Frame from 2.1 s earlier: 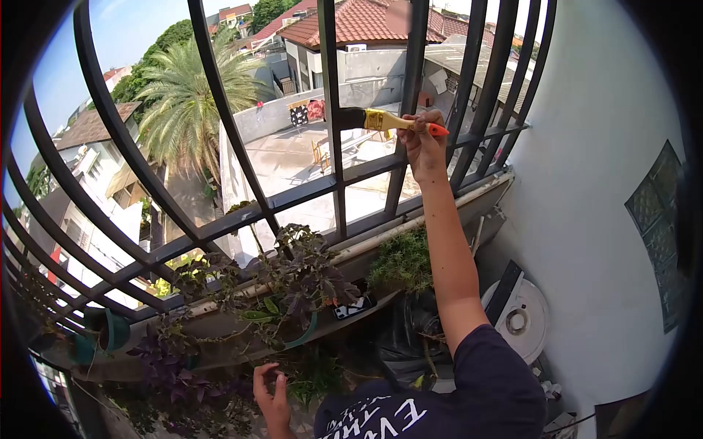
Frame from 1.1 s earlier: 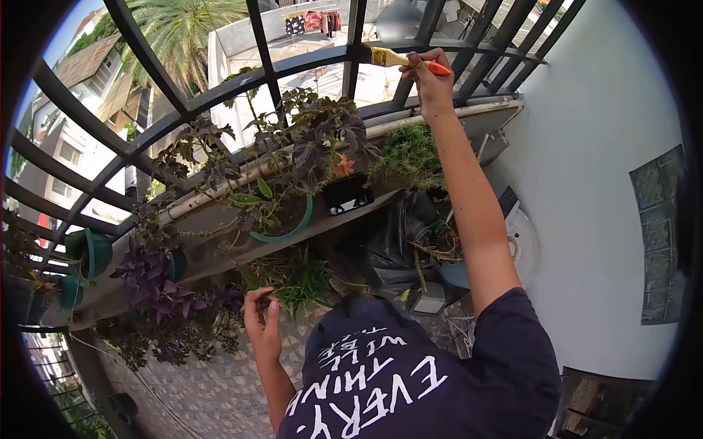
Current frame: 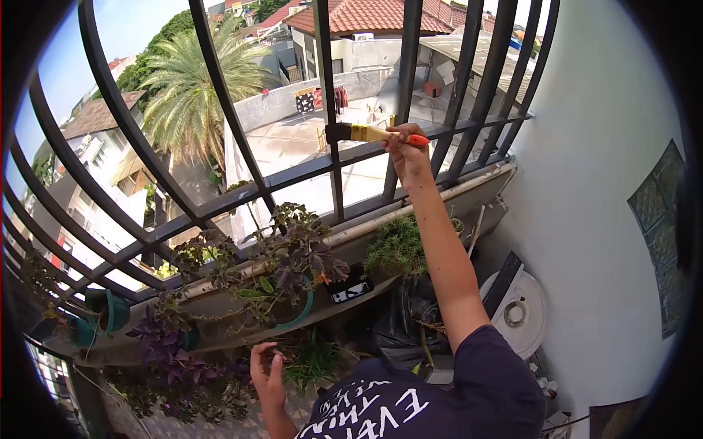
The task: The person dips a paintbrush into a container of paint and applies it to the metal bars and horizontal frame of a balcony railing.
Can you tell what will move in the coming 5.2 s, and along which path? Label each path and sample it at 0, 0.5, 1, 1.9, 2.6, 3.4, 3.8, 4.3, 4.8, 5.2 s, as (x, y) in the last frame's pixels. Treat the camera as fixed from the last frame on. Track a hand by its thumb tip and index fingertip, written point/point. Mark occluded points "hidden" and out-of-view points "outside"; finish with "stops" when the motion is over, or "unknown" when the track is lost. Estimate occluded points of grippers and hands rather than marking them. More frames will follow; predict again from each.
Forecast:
paintbrush with orange-tipped handle: (377, 134) (375, 144) (375, 128) (383, 16) outside outside outside hidden hidden hidden
left hand: (279, 355)/(274, 345) (288, 350)/(283, 339) (283, 350)/(278, 340) (275, 341)/(271, 329) (276, 342)/(273, 333) (260, 346)/(259, 335) (256, 341)/(254, 330) (242, 332)/(240, 322) (233, 334)/(231, 323) (227, 333)/(226, 323)
right hand: (392, 141)/(403, 136) (387, 147)/(400, 147) (388, 126)/(401, 127) (403, 14)/(417, 14) outside outside unknown

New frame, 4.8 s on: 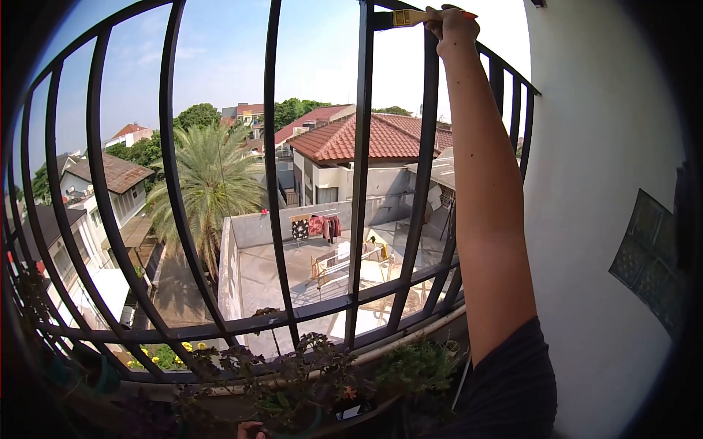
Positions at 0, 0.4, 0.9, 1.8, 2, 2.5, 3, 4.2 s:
paintbrush with orange-tipped handle: (421, 15) (410, 3) (410, 12) (409, 29) (405, 31) (396, 125) (383, 264) (383, 324)
left hand: (262, 434)/(260, 425) (254, 433)/(254, 424) (255, 432)/(255, 424) outside outside outside outside outside/(292, 437)
right hand: (436, 11)/(443, 11) outside outside (414, 19)/(417, 19) (418, 20)/(426, 20) (398, 123)/(416, 122) (385, 267)/(393, 270) (381, 328)/(388, 336)

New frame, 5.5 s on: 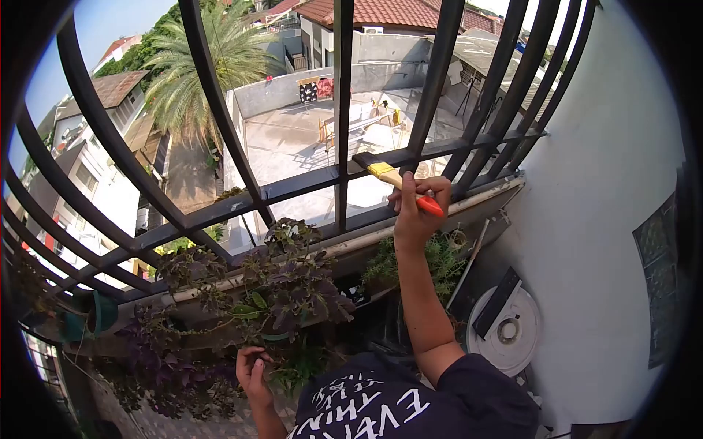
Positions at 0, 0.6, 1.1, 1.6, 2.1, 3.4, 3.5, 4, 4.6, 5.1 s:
paintbrush with orange-tipped handle: (395, 180) (386, 163) (391, 165) (406, 162) (408, 164) (408, 152) (391, 163) (408, 156) (433, 155) (417, 158)
left hand: (260, 359)/(260, 349) (277, 380)/(286, 365) (324, 378)/(329, 361) (341, 377)/(347, 359) (336, 374)/(342, 358) (332, 372)/(336, 357) stops
right hand: (409, 174)/(419, 189) (386, 157)/(401, 159) (389, 153)/(402, 155) (413, 152)/(421, 157) (413, 156)/(424, 157) (404, 143)/(416, 152) (393, 152)/(408, 161) (404, 144)/(427, 155) (434, 142)/(452, 155) (420, 154)/(435, 154)

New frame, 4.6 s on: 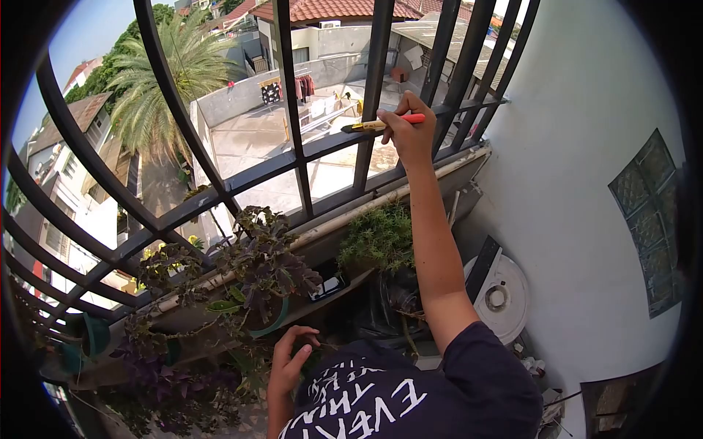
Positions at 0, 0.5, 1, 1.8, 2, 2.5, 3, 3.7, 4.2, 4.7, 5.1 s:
paintbrush with orange-tipped handle: (380, 124) (368, 130) (366, 142) (373, 125) (344, 147) (352, 158) (362, 151) (356, 140) (363, 134) (358, 144) (371, 124)
left hand: (311, 349)/(315, 334) (310, 351)/(314, 335) (301, 353)/(305, 337) (301, 356)/(304, 339) (305, 352)/(308, 337) (343, 317)/(346, 308) (349, 292)/(350, 286) (340, 287)/(337, 280) (348, 283)/(344, 276) (349, 289)/(347, 282) (354, 286)/(347, 276)
right hand: (379, 111)/(399, 121) (369, 127)/(384, 124) (368, 139)/(384, 137) (373, 117)/(392, 127) (352, 136)/(368, 147) (358, 149)/(371, 163) (368, 144)/(379, 160) (359, 137)/(369, 154) (365, 130)/(376, 148) (355, 142)/(368, 152) (375, 126)/(383, 141)

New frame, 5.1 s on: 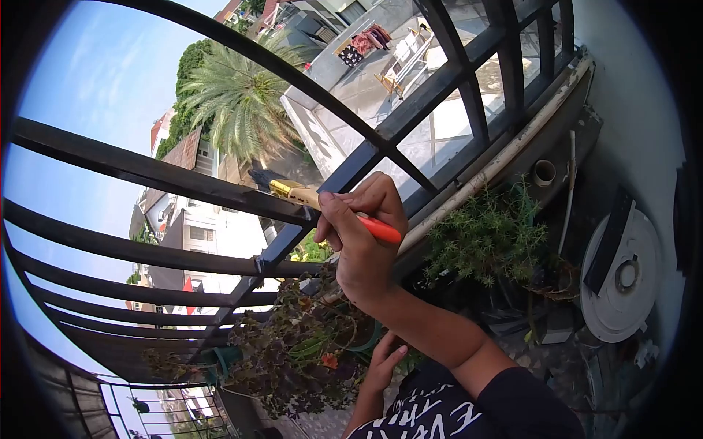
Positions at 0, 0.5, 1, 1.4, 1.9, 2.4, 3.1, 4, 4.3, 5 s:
paintbrush with orange-tipped handle: (315, 200) (275, 217) (295, 206) (293, 192) (272, 203) (290, 192) (236, 200) (192, 176) (179, 163) (233, 162)
left hand: (405, 348)/(407, 326) (398, 347)/(402, 330) (384, 355)/(392, 341) (384, 359)/(391, 345) (392, 356)/(399, 342) (400, 341)/(407, 328) (398, 340)/(407, 326) (391, 333)/(398, 318) (391, 333)/(399, 319) (405, 329)/(411, 316)
right hand: (326, 197)/(351, 213) (279, 215)/(311, 220) (316, 211)/(327, 198) (309, 186)/(316, 172) (285, 191)/(318, 198) (296, 173)/(327, 184) (241, 180)/(284, 195) (195, 152)/(227, 162) (180, 140)/(223, 147) (233, 145)/(275, 149)

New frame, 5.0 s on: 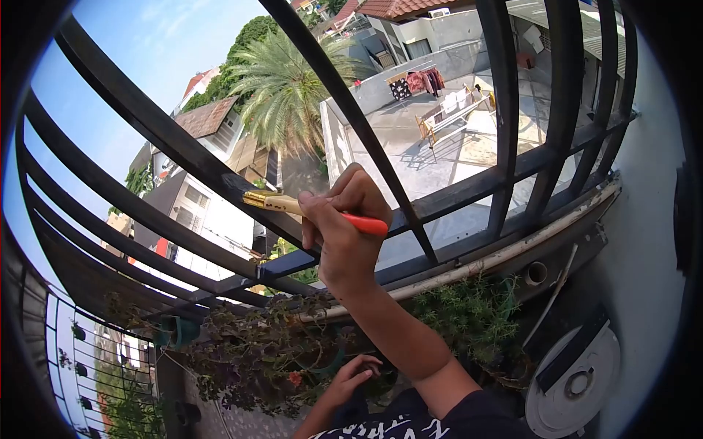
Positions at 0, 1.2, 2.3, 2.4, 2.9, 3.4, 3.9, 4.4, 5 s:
paintbrush with orange-tipped handle: (299, 207) (348, 252) (326, 302) (320, 310) (360, 339) (357, 355) (336, 359) (355, 282) (338, 281)
left hand: (369, 372)/(378, 363) (372, 381)/(382, 372) (309, 403)/(320, 396) (308, 403)/(319, 397) (306, 401)/(313, 397) (314, 394)/(322, 392) (331, 379)/(338, 379) (334, 392)/(343, 393) (334, 394)/(345, 393)
right hand: (304, 192)/(340, 213) (364, 235)/(384, 254) (335, 294)/(351, 318) (325, 303)/(343, 324) (359, 340)/(369, 357) (361, 364)/(361, 381) (339, 363)/(333, 381) (364, 307)/(347, 309) (345, 301)/(325, 301)

